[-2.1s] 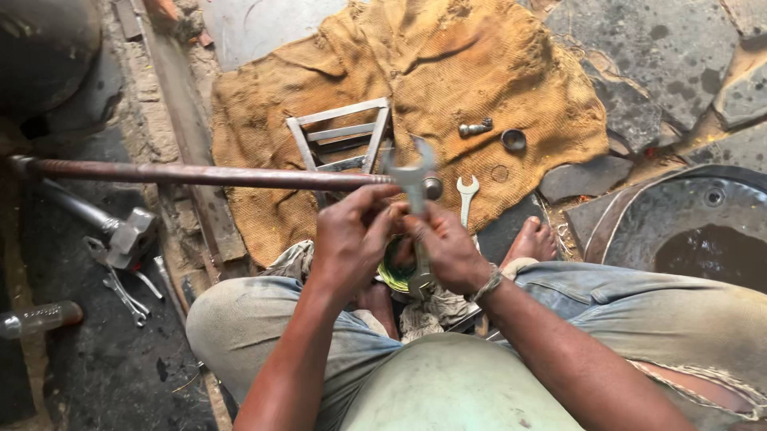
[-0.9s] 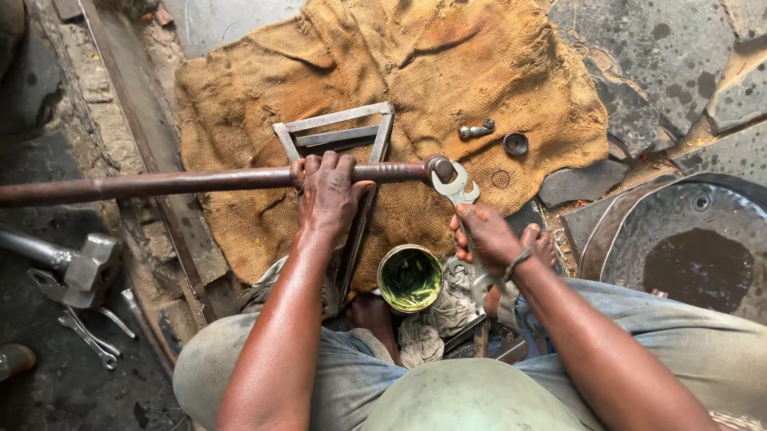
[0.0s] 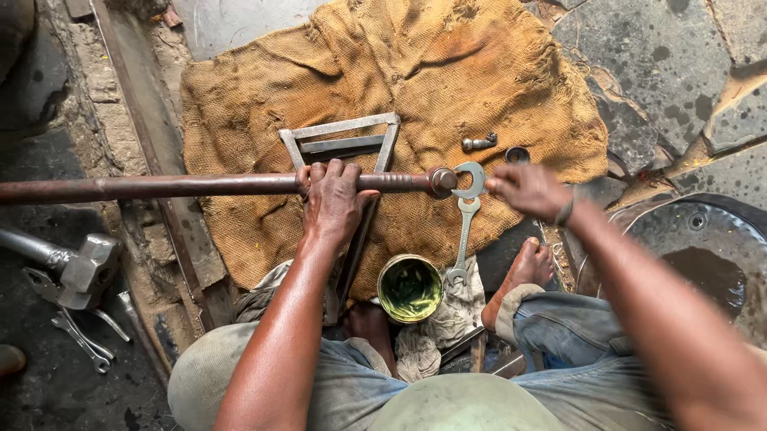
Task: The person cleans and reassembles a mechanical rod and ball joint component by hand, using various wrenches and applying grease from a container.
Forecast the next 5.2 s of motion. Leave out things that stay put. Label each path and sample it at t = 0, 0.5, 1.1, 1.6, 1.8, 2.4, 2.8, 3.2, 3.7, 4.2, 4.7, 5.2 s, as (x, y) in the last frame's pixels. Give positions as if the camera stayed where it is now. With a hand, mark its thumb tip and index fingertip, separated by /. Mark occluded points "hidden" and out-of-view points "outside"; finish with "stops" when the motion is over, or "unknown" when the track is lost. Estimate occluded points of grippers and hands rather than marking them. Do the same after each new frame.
large double open-ended steel wrench: (521, 188) (506, 138) (494, 252) (466, 246) (407, 242) (534, 187) (498, 129) (521, 195) (539, 195) (446, 111) (514, 137) (521, 181)
right hand: (485, 183)/(493, 193) (472, 160)/(477, 158) (484, 213)/(478, 227) (456, 213)/(450, 230) (432, 211)/(415, 221) (477, 179)/(497, 197) (454, 173)/(471, 154) (469, 190)/(483, 199) (484, 184)/(497, 191) (437, 153)/(464, 147) (459, 172)/(492, 161) (469, 185)/(481, 183)

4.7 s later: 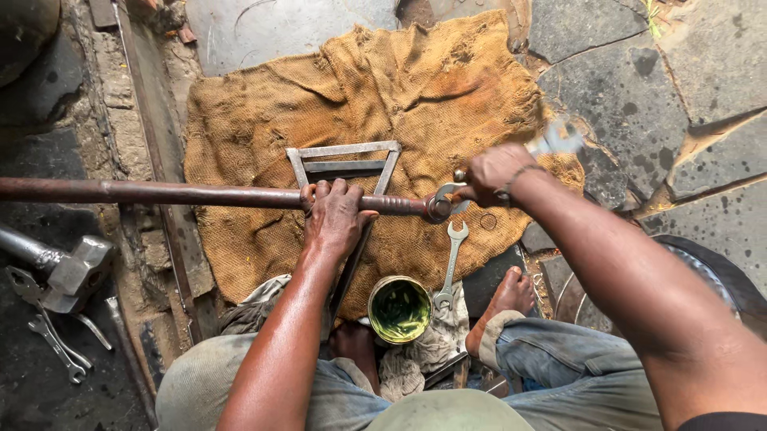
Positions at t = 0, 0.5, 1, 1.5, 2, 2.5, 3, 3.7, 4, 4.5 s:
large double open-ended steel wrench: (506, 168) (511, 208) (506, 197) (477, 256) (456, 268) (452, 269) (426, 269) (480, 258) (473, 259) (436, 265)
right hand: (455, 196)/(485, 188) (464, 209)/(473, 208) (461, 206)/(472, 202) (456, 217)/(457, 243) (449, 234)/(442, 252) (447, 230)/(441, 249) (439, 237)/(425, 249) (458, 227)/(460, 236) (467, 222)/(459, 245) (439, 223)/(429, 238)

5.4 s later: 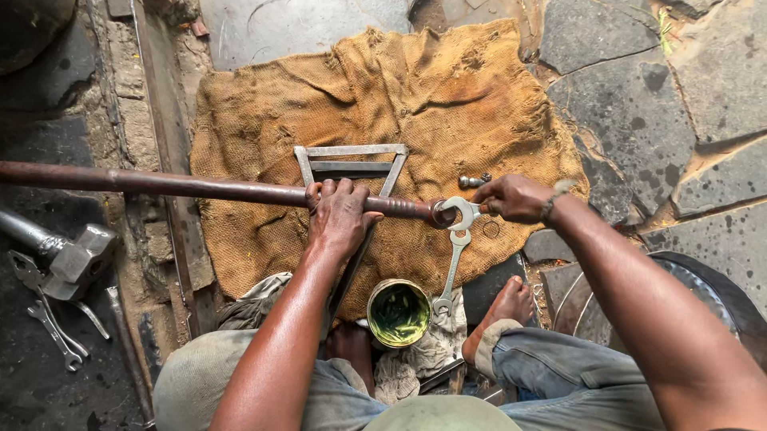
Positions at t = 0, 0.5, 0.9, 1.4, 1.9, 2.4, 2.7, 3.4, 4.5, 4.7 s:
large double open-ended steel wrench: (513, 202) (509, 203) (422, 272) (521, 204) (492, 168) (438, 277) (476, 287) (542, 254) (496, 288) (495, 290)
right hand: (479, 210)/(471, 204) (482, 207)/(481, 210) (432, 248)/(423, 252) (488, 208)/(491, 206) (464, 189)/(464, 191) (438, 245)/(430, 251) (471, 254)/(465, 263) (549, 229)/(536, 234) (493, 260)/(483, 266) (492, 263)/(480, 269)

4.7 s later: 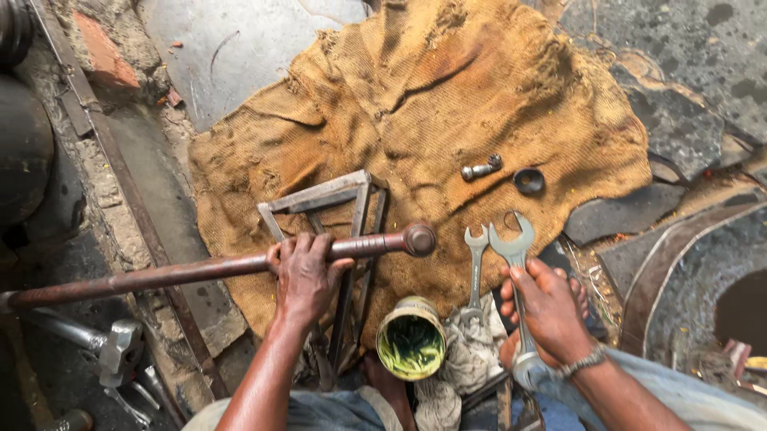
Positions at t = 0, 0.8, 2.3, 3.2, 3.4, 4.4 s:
large double open-ended steel wrench: (523, 303) (513, 312) (493, 327) (485, 330) (469, 327) (490, 288)
right hand: (514, 270)/(504, 277) (503, 276)/(492, 283) (476, 290)/(465, 300) (470, 293)/(459, 301) (457, 289)/(445, 296) (472, 254)/(470, 260)

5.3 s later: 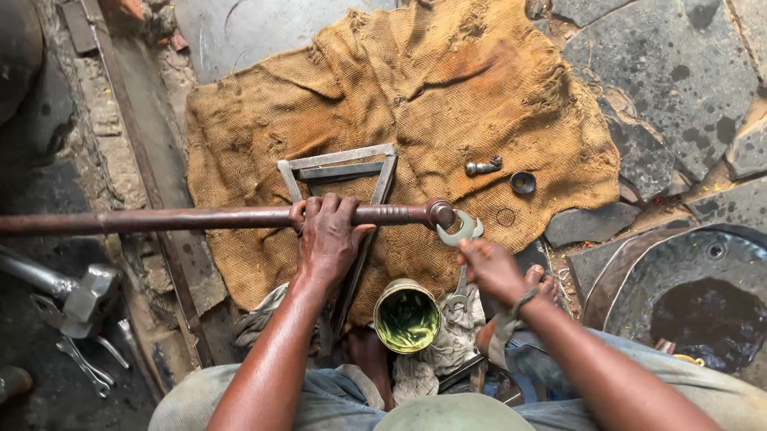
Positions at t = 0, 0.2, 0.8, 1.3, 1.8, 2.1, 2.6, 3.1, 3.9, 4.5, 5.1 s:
large double open-ended steel wrench: (487, 283) (518, 233) (475, 141) (401, 247) (441, 274) (527, 219) (433, 276) (383, 217) (387, 209) (399, 257) (510, 263)
right hand: (461, 243)/(460, 262) (471, 224)/(496, 243) (432, 176)/(437, 170) (444, 219)/(422, 223) (447, 233)/(439, 255) (478, 220)/(491, 215) (451, 236)/(436, 249) (427, 204)/(407, 206) (416, 207)/(410, 201) (418, 235)/(413, 241) (506, 216)/(495, 235)

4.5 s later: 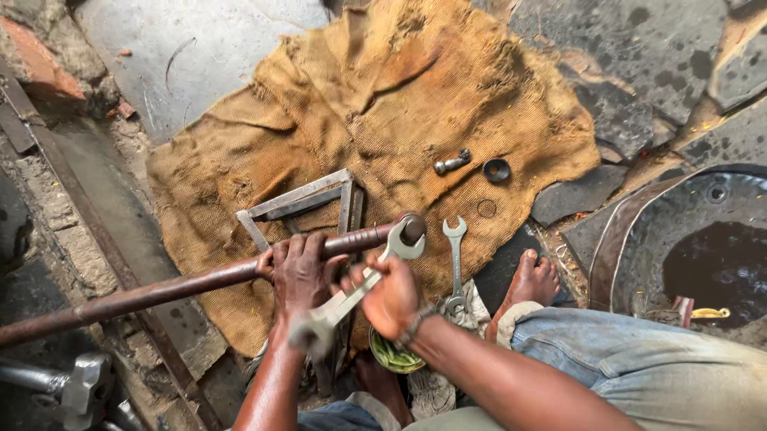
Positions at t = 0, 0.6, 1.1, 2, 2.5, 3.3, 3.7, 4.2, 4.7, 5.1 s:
large double open-ended steel wrench: (362, 285) (476, 268) (389, 299) (468, 267) (349, 261) (478, 183) (442, 283) (352, 256) (476, 184) (444, 273)
right hand: (378, 259)/(373, 266) (462, 222)/(457, 242) (406, 257)/(389, 270) (452, 232)/(454, 247) (388, 237)/(368, 242) (430, 216)/(450, 199) (422, 246)/(420, 261) (399, 230)/(375, 238) (438, 218)/(451, 197) (418, 232)/(414, 250)

